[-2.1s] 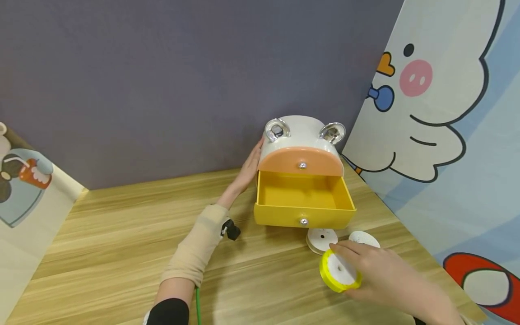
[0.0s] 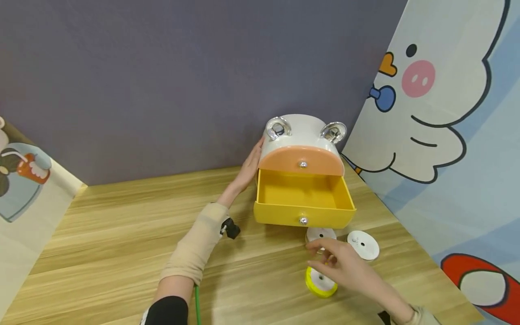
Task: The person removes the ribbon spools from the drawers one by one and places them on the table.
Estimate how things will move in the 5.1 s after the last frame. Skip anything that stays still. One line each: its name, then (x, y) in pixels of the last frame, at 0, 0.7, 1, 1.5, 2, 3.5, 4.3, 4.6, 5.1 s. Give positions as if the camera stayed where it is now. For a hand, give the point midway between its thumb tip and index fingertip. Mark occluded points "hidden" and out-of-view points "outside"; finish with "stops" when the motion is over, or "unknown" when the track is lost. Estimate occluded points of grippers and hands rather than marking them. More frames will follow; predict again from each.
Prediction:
yellow drawer: (304, 202) (303, 201) (303, 198) (301, 189) (300, 184) stops
right hand: (310, 259) (303, 223) (302, 218) (300, 201) (300, 191) (298, 190) (295, 203) (294, 204) (292, 207)

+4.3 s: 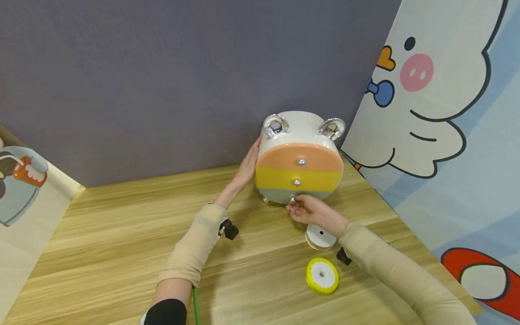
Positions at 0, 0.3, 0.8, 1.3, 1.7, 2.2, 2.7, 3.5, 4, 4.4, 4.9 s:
gray-green drawer: (292, 196) (293, 196) (294, 198) (293, 202) (294, 204) (293, 206) stops
right hand: (294, 200) (293, 201) (292, 205) (292, 213) (292, 219) (292, 220) (304, 222) (303, 207) (294, 202) (291, 201) (295, 209)

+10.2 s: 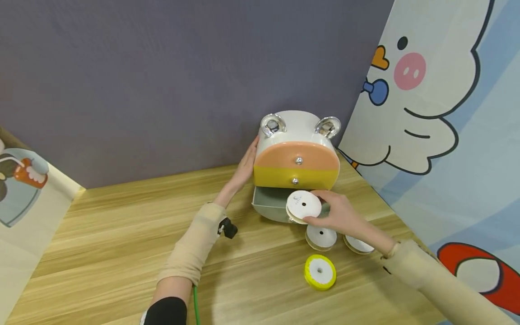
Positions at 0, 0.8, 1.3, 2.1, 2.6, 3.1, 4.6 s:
gray-green drawer: (290, 207) (290, 207) (290, 207) (290, 207) (290, 207) (292, 206) (291, 194)
white ribbon spool: (303, 207) (366, 264) (367, 277) (363, 279) stops
right hand: (309, 210) (373, 271) (371, 284) (374, 283) (316, 245) (289, 225) (288, 202)

